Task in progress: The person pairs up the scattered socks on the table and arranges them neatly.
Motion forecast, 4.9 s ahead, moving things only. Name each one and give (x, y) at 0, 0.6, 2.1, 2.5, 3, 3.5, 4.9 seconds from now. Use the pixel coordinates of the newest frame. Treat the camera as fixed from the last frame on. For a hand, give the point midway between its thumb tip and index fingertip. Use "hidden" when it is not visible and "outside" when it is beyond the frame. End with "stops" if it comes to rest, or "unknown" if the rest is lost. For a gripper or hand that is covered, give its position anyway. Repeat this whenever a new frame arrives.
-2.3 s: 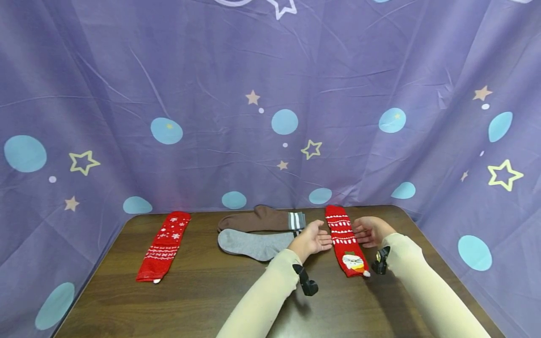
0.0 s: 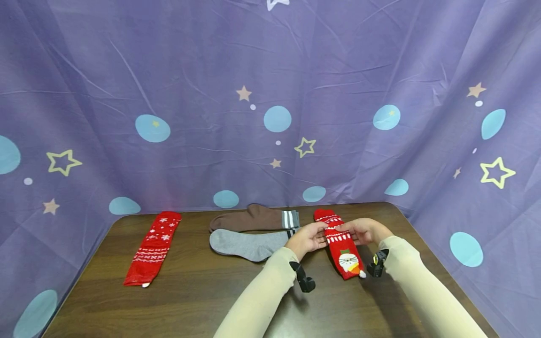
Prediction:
red sock with cat face and white stripes: (339, 241) (335, 238) (313, 235) (306, 235) (302, 234) (297, 231) (287, 229)
left hand: (323, 227) (320, 223) (297, 211) (289, 210) (284, 210) (274, 209) (257, 208)
right hand: (331, 231) (325, 225) (311, 239) (308, 243) (307, 243) stops

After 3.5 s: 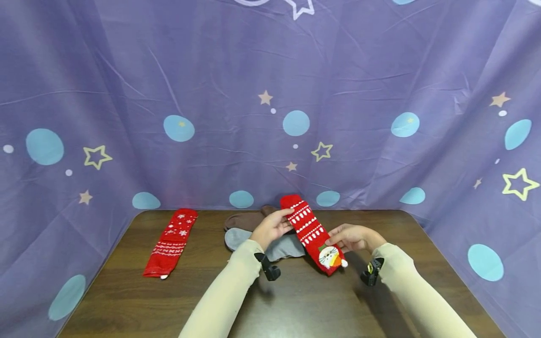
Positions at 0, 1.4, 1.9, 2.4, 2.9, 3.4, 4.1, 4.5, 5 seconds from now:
red sock with cat face and white stripes: (311, 234) (301, 231) (301, 226) (301, 225) (298, 228) (294, 226) (289, 226) (287, 227) (282, 231)
left hand: (289, 211) (271, 209) (269, 210) (266, 214) (262, 216) (257, 215) (251, 217) (249, 218) (243, 223)
right hand: (319, 244) (318, 242) (322, 234) (322, 227) (320, 225) (320, 223) (314, 220) (312, 219) (311, 223)

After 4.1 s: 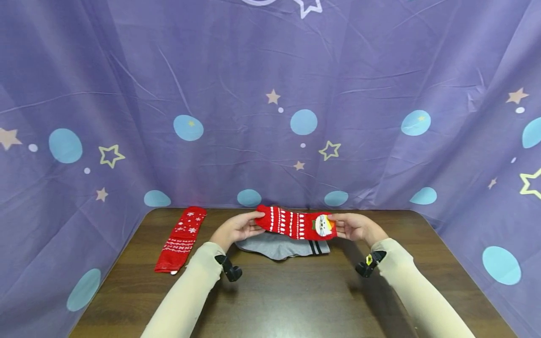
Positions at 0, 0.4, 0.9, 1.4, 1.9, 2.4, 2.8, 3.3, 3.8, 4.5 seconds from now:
red sock with cat face and white stripes: (296, 224) (294, 226) (290, 230) (286, 234) (284, 241) (283, 246) (283, 252) (282, 260) (282, 268) (282, 270)
left hand: (258, 215) (257, 217) (251, 221) (245, 226) (243, 231) (241, 237) (240, 242) (242, 244) (241, 251) (240, 254)
right hand: (322, 219) (320, 218) (318, 222) (313, 224) (310, 228) (310, 234) (311, 237) (307, 242) (306, 247) (306, 251)

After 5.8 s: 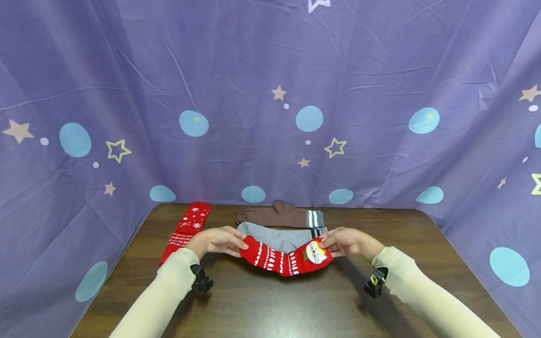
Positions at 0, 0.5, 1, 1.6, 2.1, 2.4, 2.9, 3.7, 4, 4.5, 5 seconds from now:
left hand: (243, 246) (242, 249) (246, 245) (247, 248) (244, 250) (241, 249) (240, 250) (239, 255) (238, 256) stops
right hand: (311, 245) (310, 248) (308, 247) (303, 249) (303, 249) (306, 251) (309, 252) (313, 255) (314, 257) (316, 259) (317, 261)

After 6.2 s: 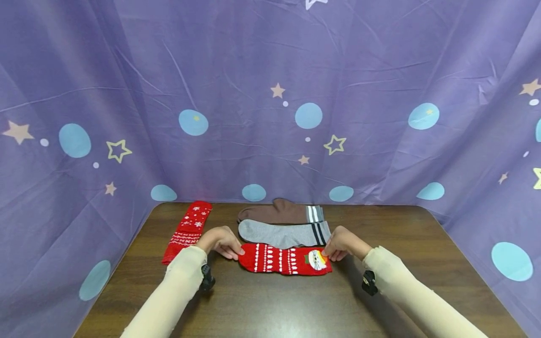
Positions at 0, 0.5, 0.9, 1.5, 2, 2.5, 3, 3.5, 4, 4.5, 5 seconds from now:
left hand: (238, 253) (237, 253) (237, 253) (236, 253) (235, 254) (234, 254) (235, 254) (234, 254) (223, 236) (178, 215) (165, 220)
right hand: (318, 256) (318, 255) (318, 256) (319, 256) (319, 256) (320, 256) (320, 255) (318, 248) (289, 219) (252, 212) (226, 222)

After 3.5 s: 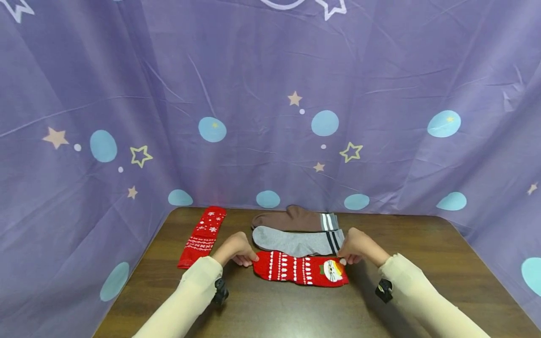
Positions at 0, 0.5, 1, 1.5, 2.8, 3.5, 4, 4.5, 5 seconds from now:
red sock with white snowflakes: (203, 238) (203, 238) (203, 238) (203, 238) (208, 238) (211, 238) stops
left hand: (249, 260) (238, 241) (194, 220) (181, 224) (186, 234) (190, 236) (189, 239) (192, 241) (193, 244)
right hand: (334, 257) (304, 226) (267, 219) (241, 228) (221, 243) (221, 243) (221, 246) (218, 246) (219, 241)

